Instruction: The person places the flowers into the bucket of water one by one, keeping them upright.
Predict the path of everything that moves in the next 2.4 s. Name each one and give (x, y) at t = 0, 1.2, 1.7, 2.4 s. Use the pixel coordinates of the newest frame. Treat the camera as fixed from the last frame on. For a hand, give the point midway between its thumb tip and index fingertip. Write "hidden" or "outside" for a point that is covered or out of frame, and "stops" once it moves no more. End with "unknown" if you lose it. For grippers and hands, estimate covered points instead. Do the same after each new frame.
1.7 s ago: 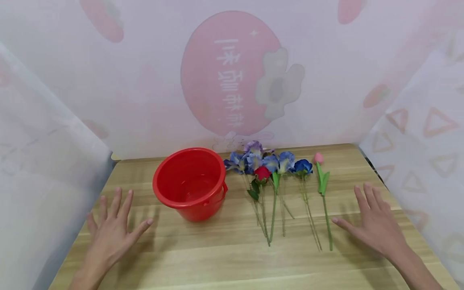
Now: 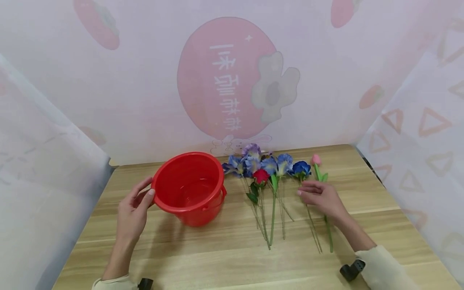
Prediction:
blue iris flower: (279, 172) (280, 171) (288, 150) (257, 126)
right hand: (290, 186) (272, 184) (278, 167) (247, 146)

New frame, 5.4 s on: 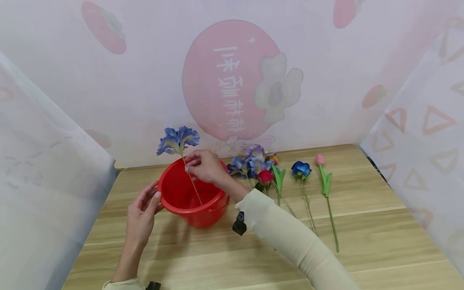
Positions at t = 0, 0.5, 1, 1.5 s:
blue iris flower: (180, 150) (178, 155) (177, 159) (176, 159)

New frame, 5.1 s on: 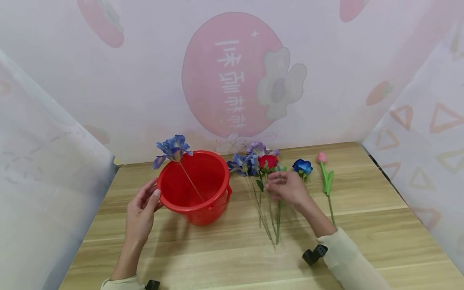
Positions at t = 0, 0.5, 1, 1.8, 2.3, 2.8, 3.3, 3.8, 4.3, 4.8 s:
red rose: (268, 171) (258, 155) (243, 133) (221, 122) (212, 124) (206, 131) (200, 137) (201, 141) (201, 148) (201, 148)
right hand: (258, 181) (248, 165) (233, 145) (211, 132) (202, 133) (196, 140) (193, 149) (195, 152) (207, 148) (232, 145)

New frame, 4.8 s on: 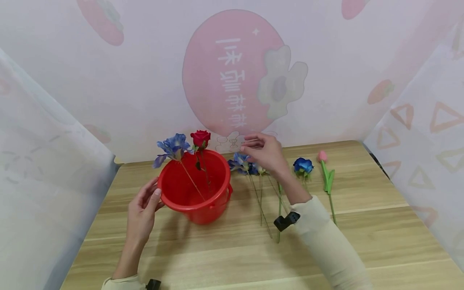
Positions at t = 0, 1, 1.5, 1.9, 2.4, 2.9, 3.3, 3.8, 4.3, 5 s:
purple iris flower: (261, 150) (261, 150) (261, 150) (261, 150) (266, 148) (270, 127) (258, 113) (238, 96) (214, 93) (193, 98)
right hand: (233, 143) (264, 163) (263, 173) (261, 176) (262, 171) (263, 156) (251, 145) (232, 132) (210, 131) (194, 132)

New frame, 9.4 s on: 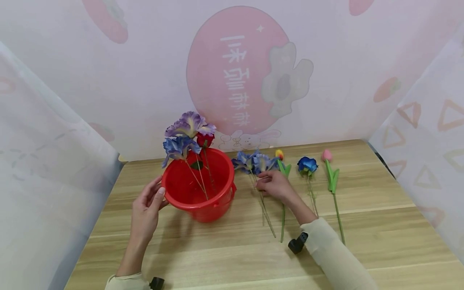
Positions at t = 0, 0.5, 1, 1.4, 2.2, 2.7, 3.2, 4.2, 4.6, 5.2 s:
blue iris flower: (249, 166) (248, 167) (248, 164) (254, 148) (248, 106) (231, 92) (220, 86) (214, 106) (215, 115) (214, 134)
right hand: (248, 180) (245, 183) (247, 179) (250, 169) (238, 136) (224, 126) (213, 120) (208, 135) (209, 141) (214, 145)

